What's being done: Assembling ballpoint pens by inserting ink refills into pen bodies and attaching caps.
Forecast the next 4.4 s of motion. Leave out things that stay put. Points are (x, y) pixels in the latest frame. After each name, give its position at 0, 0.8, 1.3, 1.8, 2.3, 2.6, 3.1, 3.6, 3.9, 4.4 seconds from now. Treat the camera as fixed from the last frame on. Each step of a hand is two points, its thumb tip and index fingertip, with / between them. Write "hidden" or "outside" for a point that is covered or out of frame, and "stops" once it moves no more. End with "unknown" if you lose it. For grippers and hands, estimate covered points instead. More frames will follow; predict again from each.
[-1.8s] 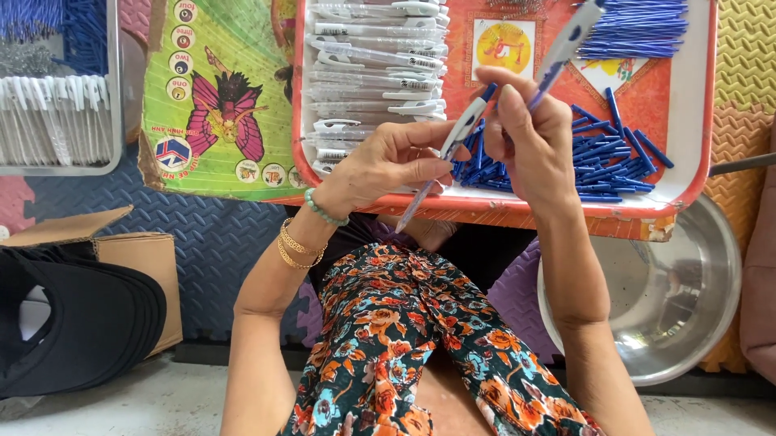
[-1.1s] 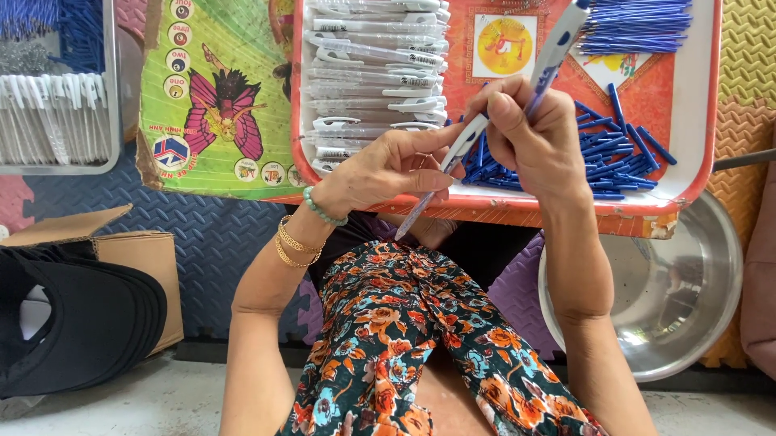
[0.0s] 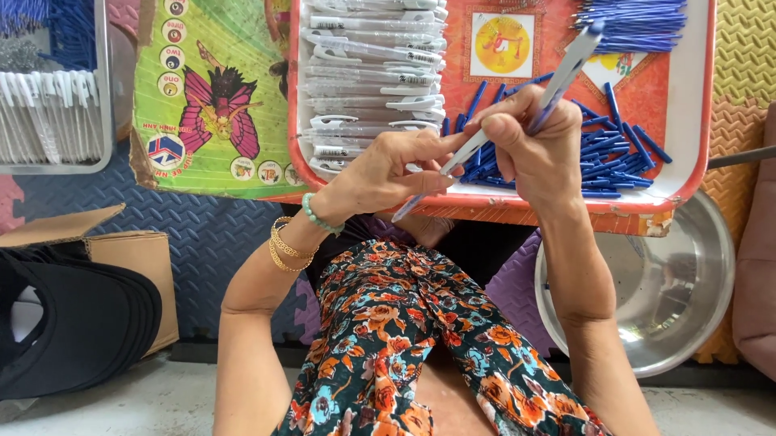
assembled white and blue pen: (566, 75) (538, 64) (577, 67) (585, 68) (584, 71) (583, 73) (600, 79) (637, 83) (536, 93) (569, 91)
clear pen barrel with white clip: (444, 173) (447, 164) (453, 183) (447, 194) (446, 191) (445, 190) (447, 190) (440, 197) (433, 186) (454, 129)
blue plastic pen plunger tube: hidden hidden (500, 131) (513, 121) (512, 123) (516, 121) (529, 125) (556, 117) hidden hidden
left hand: (450, 183)/(471, 130) (454, 176)/(473, 121) (458, 196)/(480, 131) (454, 207)/(482, 142) (452, 202)/(482, 140) (451, 201)/(482, 142) (452, 202)/(485, 144) (446, 209)/(486, 153) (444, 192)/(475, 143) (427, 120)/(446, 121)
right hand: (488, 114)/(482, 117) (486, 93)/(472, 115) (505, 96)/(500, 120) (524, 102)/(521, 106) (527, 104)/(512, 109) (528, 112)/(515, 109) (537, 116)/(520, 120) (577, 102)/(565, 111) (509, 124)/(515, 114) (519, 120)/(490, 114)

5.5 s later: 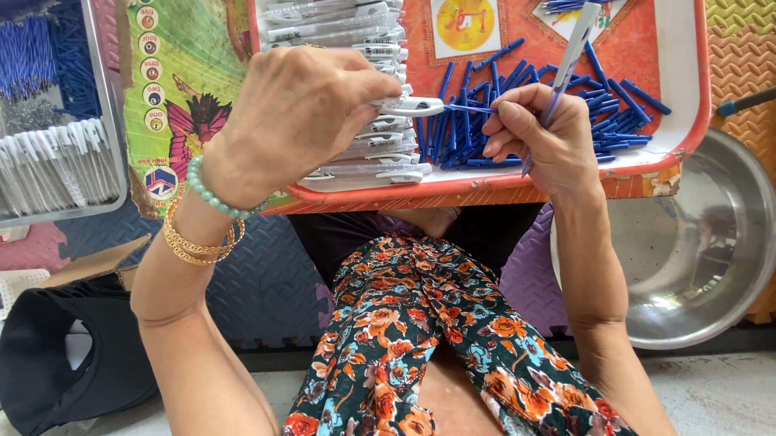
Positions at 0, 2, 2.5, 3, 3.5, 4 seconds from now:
assembled white and blue pen: (567, 67) (656, 2) (626, 7) (720, 158) outside (658, 211)
right hand: (504, 109)/(495, 107) outside/(646, 17) (623, 17)/(627, 15) (769, 126)/(749, 132) (756, 207)/(736, 207) (652, 226)/(672, 206)

